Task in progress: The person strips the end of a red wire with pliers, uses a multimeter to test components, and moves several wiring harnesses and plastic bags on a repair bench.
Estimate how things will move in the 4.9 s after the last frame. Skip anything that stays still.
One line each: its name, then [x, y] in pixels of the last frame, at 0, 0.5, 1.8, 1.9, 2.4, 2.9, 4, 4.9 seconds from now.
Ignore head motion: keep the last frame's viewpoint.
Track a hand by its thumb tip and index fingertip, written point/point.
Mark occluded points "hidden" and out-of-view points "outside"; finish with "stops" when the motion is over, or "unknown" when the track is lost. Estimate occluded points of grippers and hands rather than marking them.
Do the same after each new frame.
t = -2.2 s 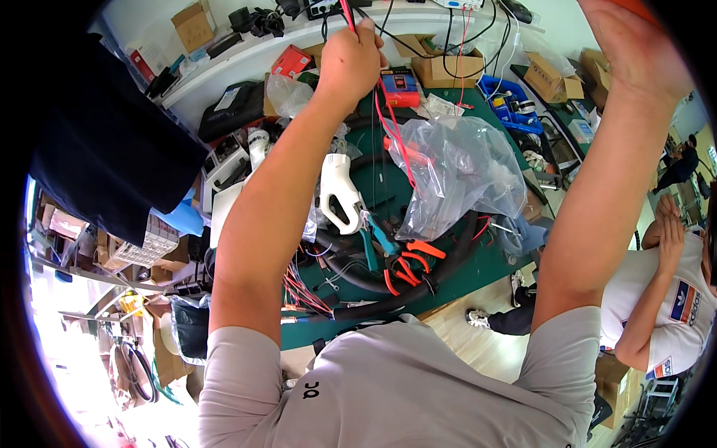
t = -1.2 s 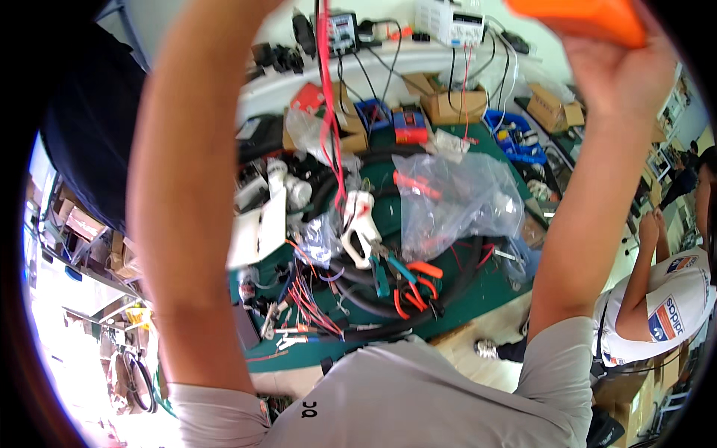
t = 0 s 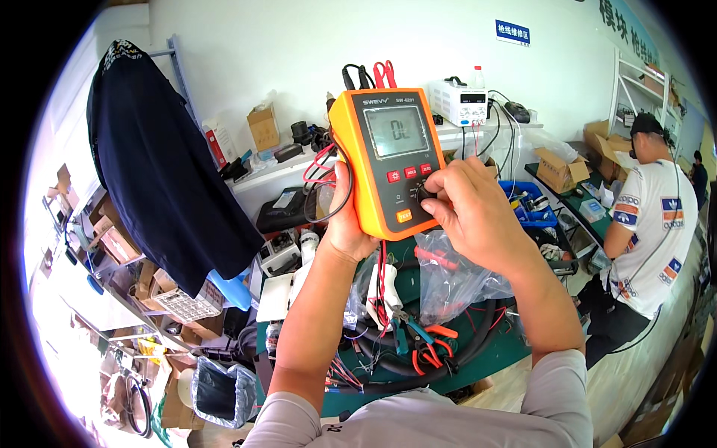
orange multimeter: [390, 162] [399, 170] [662, 209] [597, 257] [527, 193] [567, 256] [536, 306] [483, 210]
red and black test leads: [325, 179] [330, 181] [463, 173] [456, 160] [523, 219] [473, 224] [511, 236] [471, 205]
left hand: [329, 160]/[393, 146] [331, 160]/[397, 145] [450, 185]/[443, 200] [438, 165]/[430, 178] [497, 226]/[485, 219] [462, 222]/[452, 219] [483, 232]/[474, 219] [458, 261]/[438, 229]
right hand: [428, 209]/[438, 192] [431, 227]/[439, 200] [676, 199]/[629, 165] [656, 250]/[618, 192] [537, 216]/[545, 191] [599, 261]/[562, 213] [557, 280]/[541, 261] [521, 201]/[504, 207]

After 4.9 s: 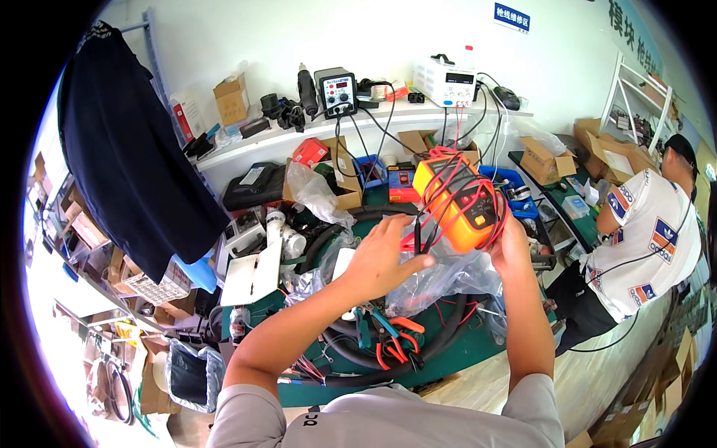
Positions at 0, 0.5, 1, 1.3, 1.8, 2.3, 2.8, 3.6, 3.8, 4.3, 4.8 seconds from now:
orange multimeter: [459, 203] [428, 85] [418, 73] [415, 80] [409, 86] stops
red and black test leads: [446, 196] [418, 80] [408, 71] stops
left hand: [425, 260]/[406, 221] [215, 339]/[214, 339] [206, 407]/[207, 410] [205, 412]/[208, 417] [208, 419]/[212, 424] [225, 429]/[231, 434] [244, 423]/[246, 426] [255, 398]/[252, 393] [258, 394]/[257, 393] [265, 385]/[259, 390] [277, 376]/[271, 380]
right hand: [504, 197]/[484, 202] [450, 75]/[442, 89] [430, 61]/[428, 65] [425, 67]/[422, 70] [429, 78]/[434, 80] [475, 139]/[471, 131] [467, 249]/[462, 243] [414, 391]/[415, 387] [403, 416]/[402, 412] [388, 438]/[391, 434] [385, 443]/[389, 440]

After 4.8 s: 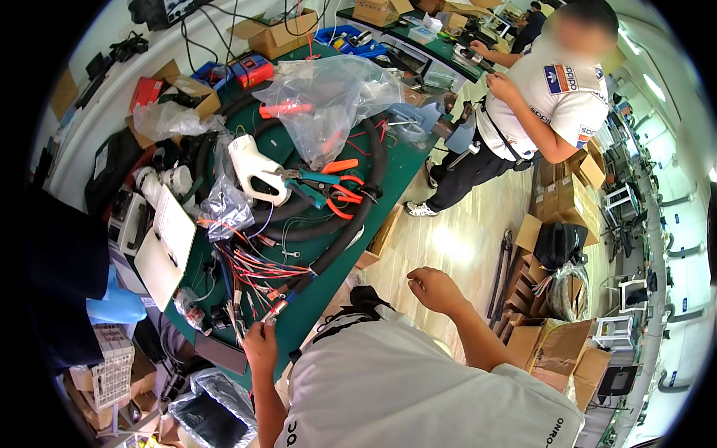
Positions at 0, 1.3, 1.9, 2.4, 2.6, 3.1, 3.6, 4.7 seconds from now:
large clear plastic bag: [327, 101] [327, 101] [327, 101] [327, 101] [327, 101] [318, 103] [315, 104] [260, 63]
left hand: [268, 322]/[267, 333] [266, 315]/[264, 322] [265, 315]/[264, 323] [274, 298]/[272, 306] [276, 290]/[273, 296] [279, 287]/[277, 297] [279, 283]/[277, 296] [297, 303]/[296, 310]
right hand: [413, 283]/[411, 280] [405, 280]/[404, 275] [352, 227]/[352, 216] [353, 214]/[354, 201] [354, 169]/[365, 150] [355, 98]/[365, 86] [351, 93]/[360, 86] [279, 17]/[274, 19]

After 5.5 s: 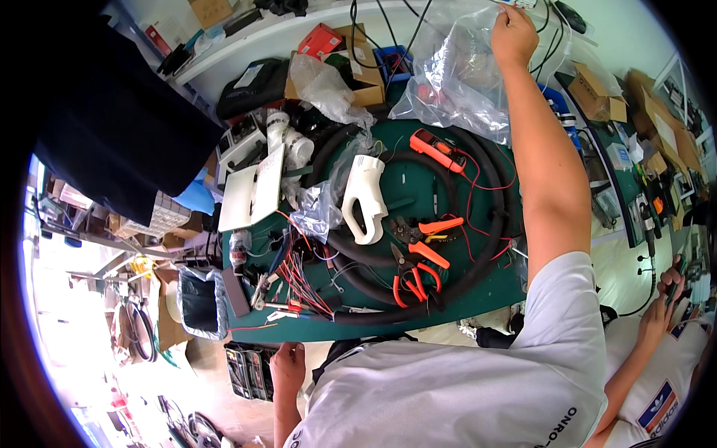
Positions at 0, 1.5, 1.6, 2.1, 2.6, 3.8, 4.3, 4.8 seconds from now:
large clear plastic bag: [459, 78] [286, 187] stops
smartphone: [235, 292] [228, 283] [229, 281] [227, 280] [228, 290] stops
left hand: [301, 344]/[298, 346] [248, 286]/[226, 277] [251, 278]/[226, 269] [252, 276]/[224, 265] [225, 292]/[233, 294] [247, 328]/[244, 324] [252, 327]/[251, 324] [254, 330]/[251, 328]
right hand: [500, 14]/[500, 4] [353, 344]/[349, 336] [352, 348]/[348, 340] [363, 358]/[360, 349] [366, 355]/[367, 349] [404, 374]/[405, 374] [406, 386]/[407, 385] [408, 386]/[408, 385]

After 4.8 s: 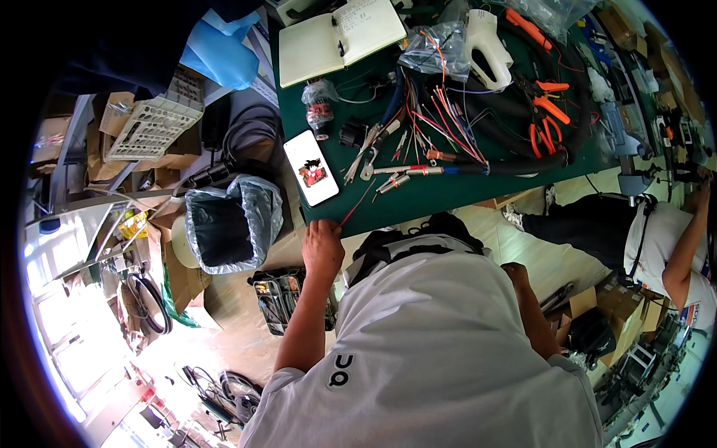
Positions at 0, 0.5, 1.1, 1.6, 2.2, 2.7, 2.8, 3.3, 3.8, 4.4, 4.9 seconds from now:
short red wire: [356, 205] [369, 183] [378, 172] [354, 201] stops
thin gray wire with small black connector: [360, 100] [360, 100] [360, 100] [360, 100] [368, 84] [354, 47] [350, 36] [336, 26] [330, 7] outside [601, 35]
left hand: [336, 230]/[331, 227] [352, 208]/[344, 206] [365, 171]/[356, 176] [359, 170]/[350, 174] [355, 90]/[349, 89] [338, 62]/[335, 68] [336, 55]/[337, 65] [317, 44]/[330, 56] [320, 20]/[332, 32] outside [581, 69]/[583, 55]
right hand: [502, 268]/[499, 268] [502, 268]/[498, 270] [500, 281]/[495, 282] [500, 278]/[495, 278] [499, 278]/[494, 277] [496, 280]/[493, 279] [497, 277]/[495, 273] [491, 279]/[492, 278] [484, 272]/[485, 272] [525, 246]/[522, 243] [603, 47]/[595, 49]

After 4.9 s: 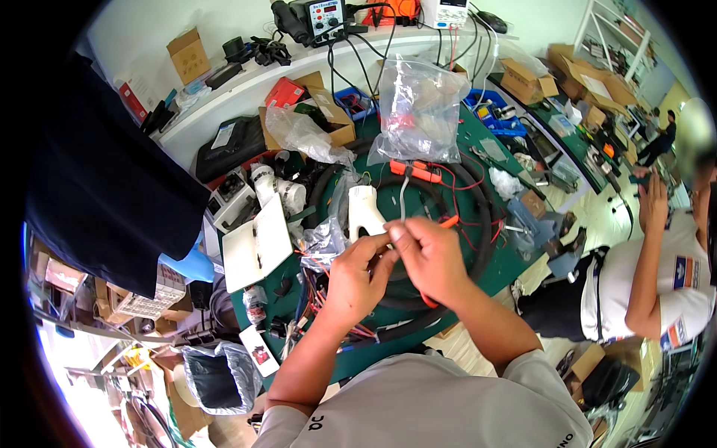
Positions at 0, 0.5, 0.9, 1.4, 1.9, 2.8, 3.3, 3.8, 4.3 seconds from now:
thin gray wire with small black connector: [402, 204] [451, 15] hidden hidden hidden hidden hidden hidden hidden
small plastic bottle with red label: [255, 306] [255, 306] [255, 306] [255, 306] [255, 306] [260, 296] [258, 288] [255, 297] [255, 297]
black component with thin wires: hidden [283, 287] [283, 287] [283, 287] [283, 287] [283, 287] [283, 287] [281, 277] [270, 274]
left hand: [390, 256]/[390, 240] [283, 345]/[283, 344] [284, 428]/[288, 433] [291, 422]/[294, 425] [291, 404]/[292, 406] [267, 300]/[252, 302] [267, 289]/[255, 284] [284, 285]/[278, 278] [261, 273]/[271, 273]
right hand: [396, 227]/[397, 228] [452, 23]/[446, 29] [445, 77]/[447, 83] [448, 59]/[443, 59] unknown

